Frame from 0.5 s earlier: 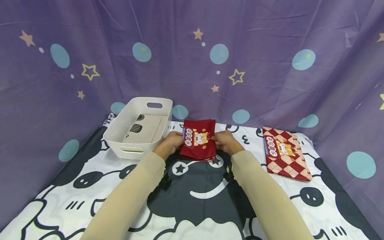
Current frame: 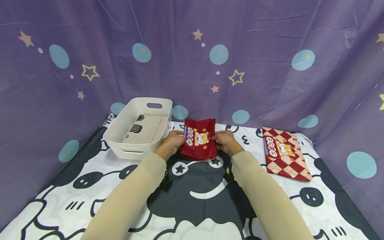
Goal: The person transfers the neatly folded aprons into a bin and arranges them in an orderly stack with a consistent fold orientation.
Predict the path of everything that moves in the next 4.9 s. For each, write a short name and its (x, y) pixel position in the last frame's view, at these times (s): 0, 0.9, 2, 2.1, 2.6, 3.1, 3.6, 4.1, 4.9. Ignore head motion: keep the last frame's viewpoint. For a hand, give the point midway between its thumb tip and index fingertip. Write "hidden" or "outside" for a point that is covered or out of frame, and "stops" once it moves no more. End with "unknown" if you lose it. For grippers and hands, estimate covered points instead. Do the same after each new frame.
folded solid red apron with cartoon print: (200, 139) (202, 130) (204, 116) (203, 115) (199, 113) (191, 113) (179, 114) (170, 113) (157, 113)
left hand: (181, 138) (184, 131) (182, 117) (181, 117) (175, 114) (167, 114) (156, 115) (147, 114) (135, 114)
right hand: (208, 137) (213, 128) (215, 112) (215, 112) (211, 110) (203, 110) (192, 111) (181, 110) (169, 113)

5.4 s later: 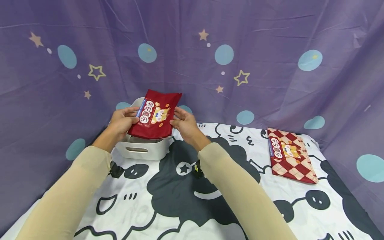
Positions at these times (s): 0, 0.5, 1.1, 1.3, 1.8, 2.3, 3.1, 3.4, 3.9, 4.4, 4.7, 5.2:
folded solid red apron with cartoon print: (157, 114) (152, 116) (150, 126) stops
left hand: (135, 113) (131, 114) (127, 115) (129, 115) (134, 116) (145, 116) (162, 118) (168, 119) (176, 118) (188, 121) (194, 124) (201, 129)
right hand: (168, 114) (163, 116) (162, 116) (162, 116) (167, 115) (173, 117) (190, 120) (195, 121) (206, 124) (222, 126) (229, 127) (242, 130)

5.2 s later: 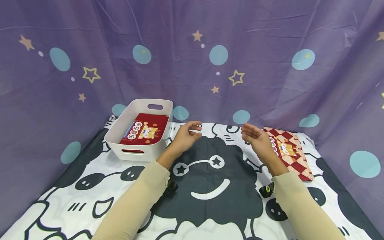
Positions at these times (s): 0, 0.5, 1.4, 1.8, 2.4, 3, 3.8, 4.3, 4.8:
left hand: (197, 129) (205, 131) (213, 135) (216, 136) (225, 140) (239, 145) (249, 151) (258, 152) (264, 155)
right hand: (238, 130) (249, 134) (279, 135) (290, 137) (295, 145) (302, 153) (300, 162) stops

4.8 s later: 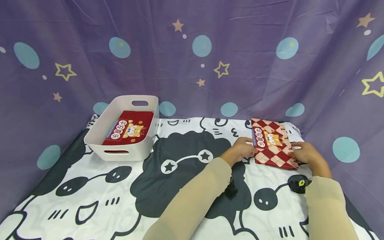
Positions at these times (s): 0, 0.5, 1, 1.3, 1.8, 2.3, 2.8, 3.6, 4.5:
folded red and cream argyle apron: (272, 143) (271, 143) (270, 143) (269, 142) (268, 138) (260, 134) (252, 132) (236, 130) (218, 129)
left hand: (251, 146) (253, 150) (252, 149) (251, 148) (248, 145) (240, 140) (232, 139) (215, 138) (198, 140)
right hand: (287, 150) (283, 151) (281, 150) (281, 148) (278, 144) (271, 141) (263, 138) (247, 137) (230, 136)

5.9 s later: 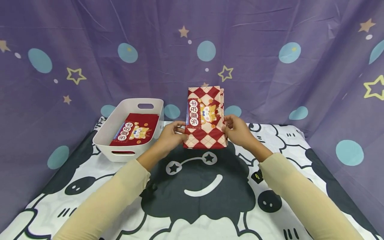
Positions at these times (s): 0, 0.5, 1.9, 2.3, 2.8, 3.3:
folded red and cream argyle apron: (205, 117) (199, 112) (163, 106) (156, 107) (146, 111) hidden
left hand: (183, 130) (176, 123) (139, 116) (132, 118) (123, 120) unknown
right hand: (218, 124) (211, 118) (173, 109) (165, 110) (155, 114) unknown

